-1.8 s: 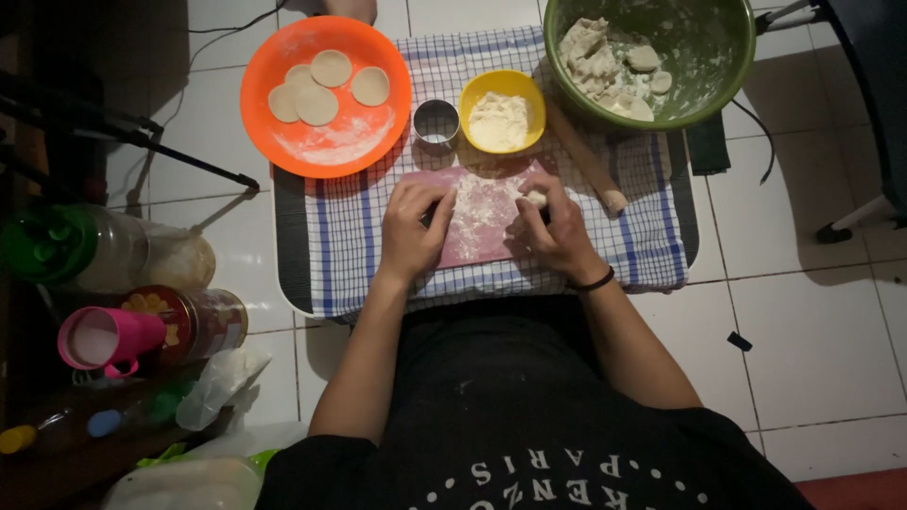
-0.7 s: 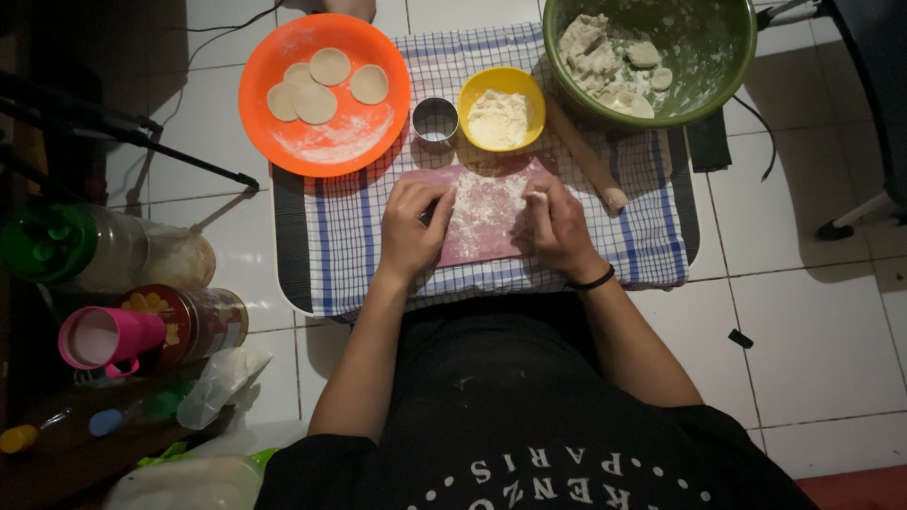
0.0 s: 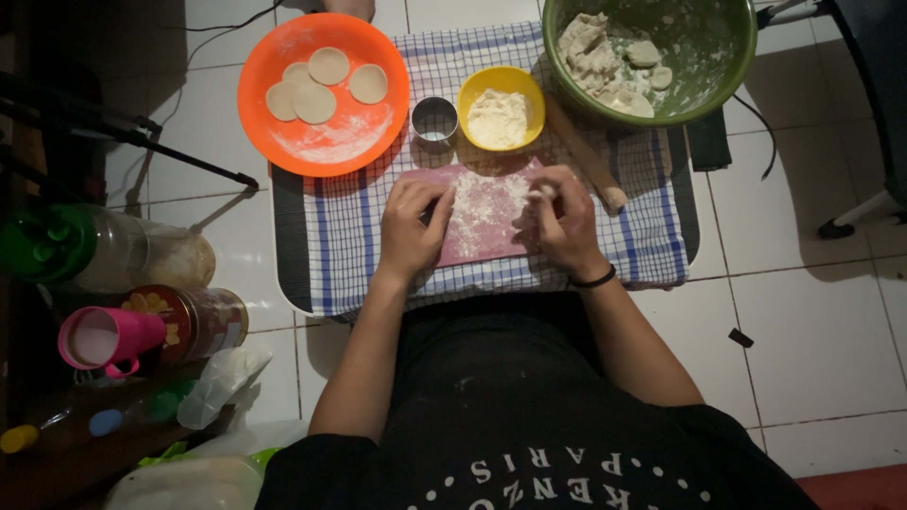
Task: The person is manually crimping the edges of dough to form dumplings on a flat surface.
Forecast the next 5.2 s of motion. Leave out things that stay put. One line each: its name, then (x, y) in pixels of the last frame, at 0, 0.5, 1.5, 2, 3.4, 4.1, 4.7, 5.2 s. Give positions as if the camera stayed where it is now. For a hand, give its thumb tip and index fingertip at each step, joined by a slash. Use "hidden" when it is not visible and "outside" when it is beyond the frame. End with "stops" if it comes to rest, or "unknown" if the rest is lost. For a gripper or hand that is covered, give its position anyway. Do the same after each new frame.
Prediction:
right hand: (529, 189)/(529, 183) (542, 190)/(524, 197) (524, 198)/(532, 224) (553, 190)/(544, 226) (547, 194)/(537, 205) (536, 197)/(529, 175) (543, 200)/(541, 230) (520, 199)/(515, 180)

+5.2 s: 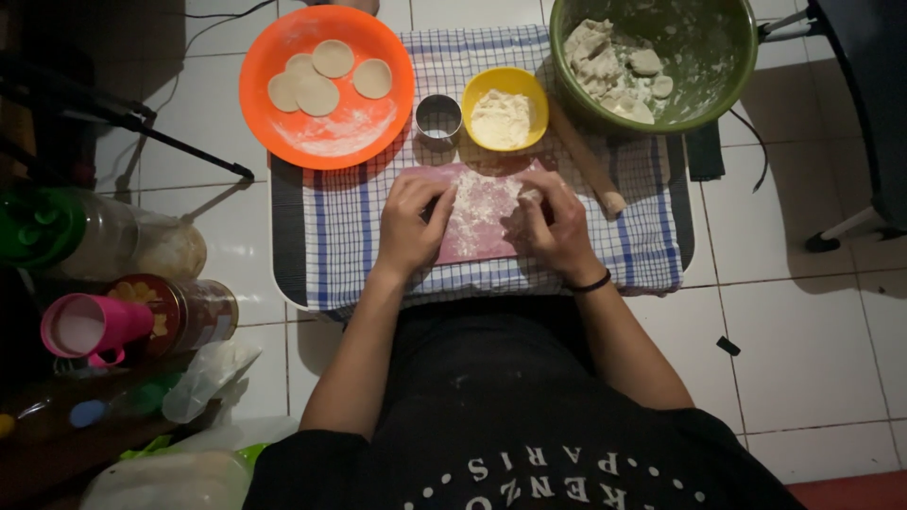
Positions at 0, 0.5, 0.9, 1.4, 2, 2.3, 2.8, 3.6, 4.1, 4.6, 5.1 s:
small piece of white dough: (531, 197) (531, 196) (529, 212) (536, 200) (530, 203) (544, 198) (537, 203) (539, 203) (540, 202) (554, 202) (540, 197)
right hand: (522, 198)/(518, 180) (534, 189)/(522, 193) (525, 207)/(514, 202) (527, 198)/(524, 191) (527, 203)/(533, 229) (541, 194)/(528, 211) (532, 202)/(519, 203) (538, 207)/(540, 227) (528, 205)/(532, 183) (552, 199)/(536, 215) (526, 197)/(530, 181)

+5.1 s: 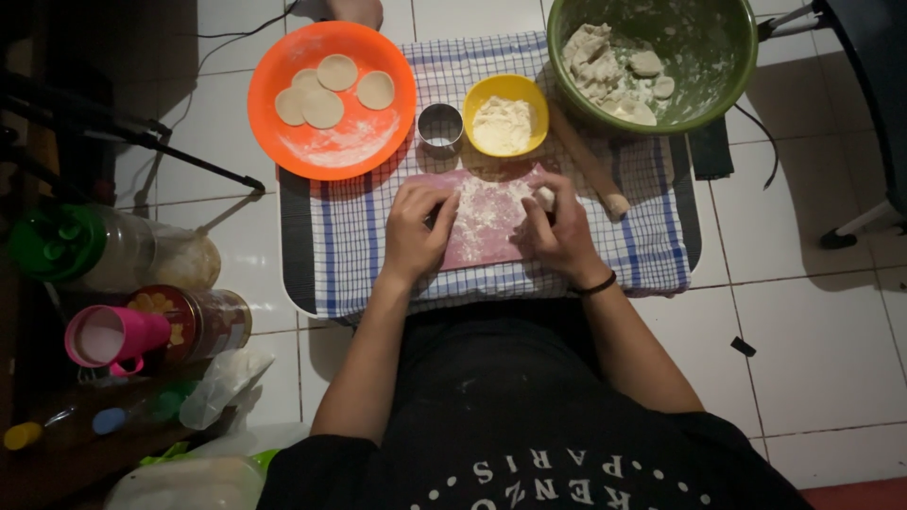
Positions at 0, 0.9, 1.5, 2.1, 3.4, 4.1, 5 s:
small piece of white dough: (543, 200) (540, 203) (523, 198) (493, 181) (488, 174) (488, 163) (508, 207)
left hand: (460, 196)/(457, 197) (462, 195)/(457, 195) (523, 234)/(536, 208) (494, 202)/(504, 172) (477, 165)/(493, 160) (476, 152)/(489, 145) (512, 202)/(518, 155)
right hand: (529, 200)/(532, 184) (530, 203)/(536, 193) (519, 238)/(517, 163) (530, 153)/(532, 149) (524, 124)/(518, 126) (529, 210)/(527, 199) (495, 212)/(496, 195)

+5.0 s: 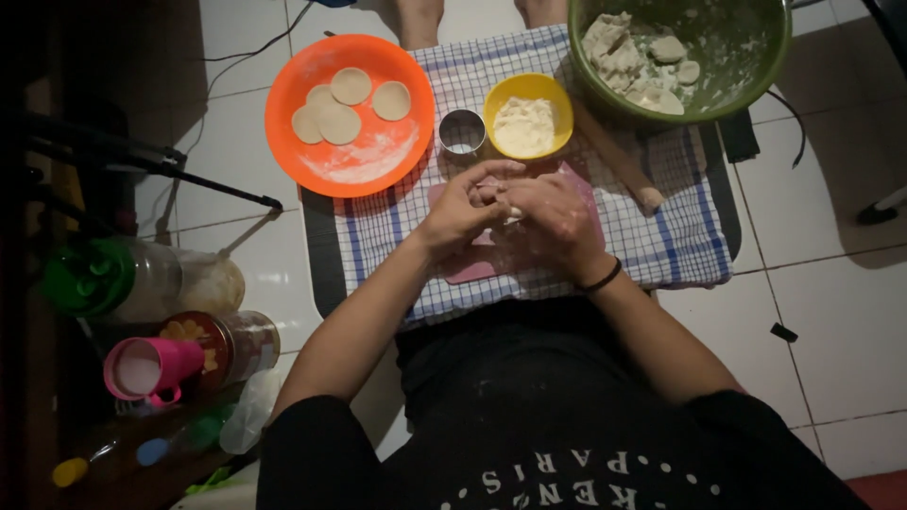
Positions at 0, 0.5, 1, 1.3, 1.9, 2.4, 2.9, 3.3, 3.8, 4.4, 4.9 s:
small piece of white dough: (513, 211) (541, 187) (547, 192) (542, 200) (533, 186) (532, 178) (530, 172) (524, 177) (516, 184) (508, 189) (512, 171)
left hand: (517, 204)/(520, 156) (530, 191)/(528, 165) (543, 203)/(546, 183) (542, 221)/(543, 181) (537, 198)/(532, 167) (545, 200)/(538, 168) (537, 191)/(531, 165) (527, 194)/(522, 168) (524, 197)/(521, 176) (536, 207)/(530, 190) (516, 169)/(519, 162)
right hand: (500, 217)/(499, 200) (547, 187)/(525, 172) (544, 201)/(539, 166) (538, 205)/(545, 158) (532, 201)/(529, 169) (534, 189)/(526, 162) (538, 183)/(533, 157) (523, 192)/(518, 164) (517, 177)/(500, 172) (515, 201)/(508, 192) (521, 180)/(507, 152)

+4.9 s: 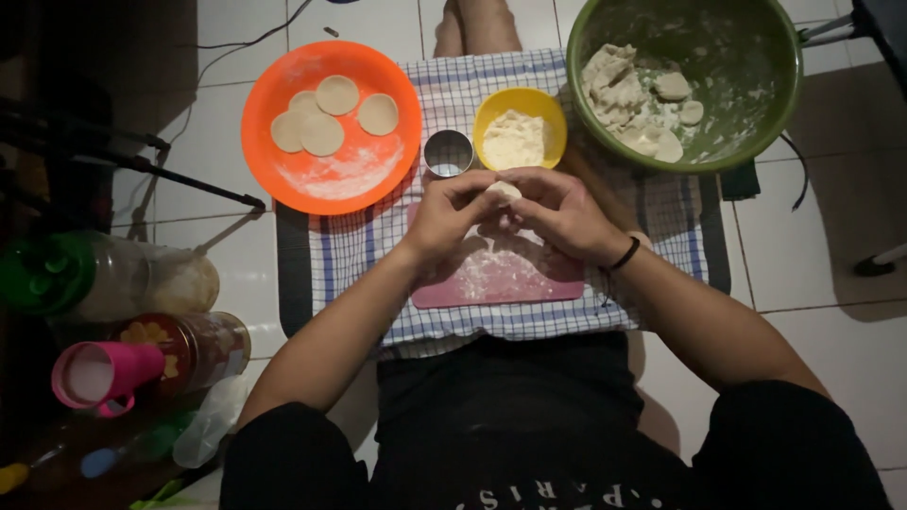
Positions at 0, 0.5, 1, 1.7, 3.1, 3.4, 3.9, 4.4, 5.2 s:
small piece of white dough: (503, 193) (504, 187) (507, 194) (498, 237) (494, 247) (499, 249) (498, 237) (499, 247) (496, 244)
left hand: (507, 192)/(510, 185) (512, 196)/(510, 177) (513, 198)/(509, 181) (505, 244)/(495, 230) (503, 253)/(499, 235) (501, 254)/(499, 250) (503, 247)/(497, 234) (502, 252)/(498, 238) (496, 246)/(492, 235)
right hand: (511, 202)/(500, 173) (514, 196)/(512, 178) (506, 202)/(508, 191) (507, 251)/(510, 233) (500, 260)/(500, 232) (504, 256)/(503, 248) (502, 260)/(507, 229) (510, 255)/(512, 237) (504, 261)/(505, 245)

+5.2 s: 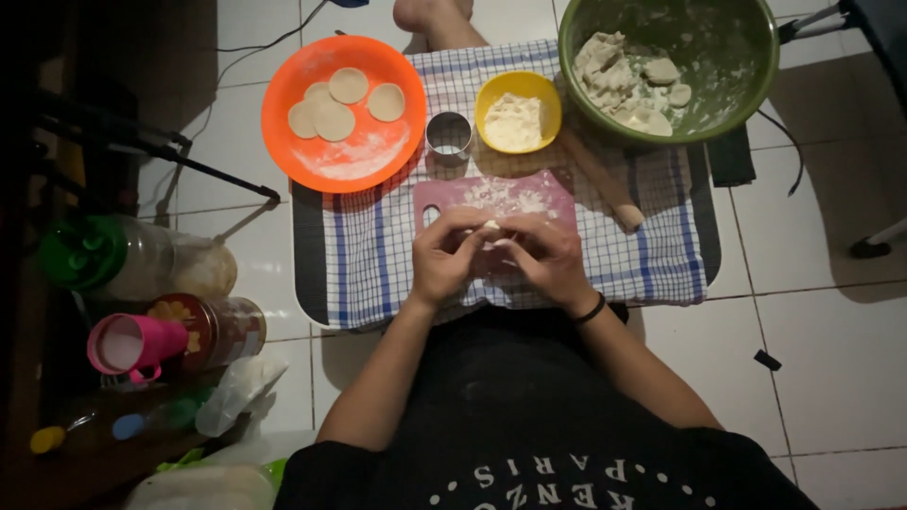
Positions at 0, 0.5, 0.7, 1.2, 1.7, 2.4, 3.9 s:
right hand: (499, 244)/(500, 227) (513, 236)/(506, 226) (510, 239)/(507, 234) (505, 237)/(504, 217) (503, 234)/(500, 207) (511, 242)/(504, 232) (509, 231)/(512, 219)

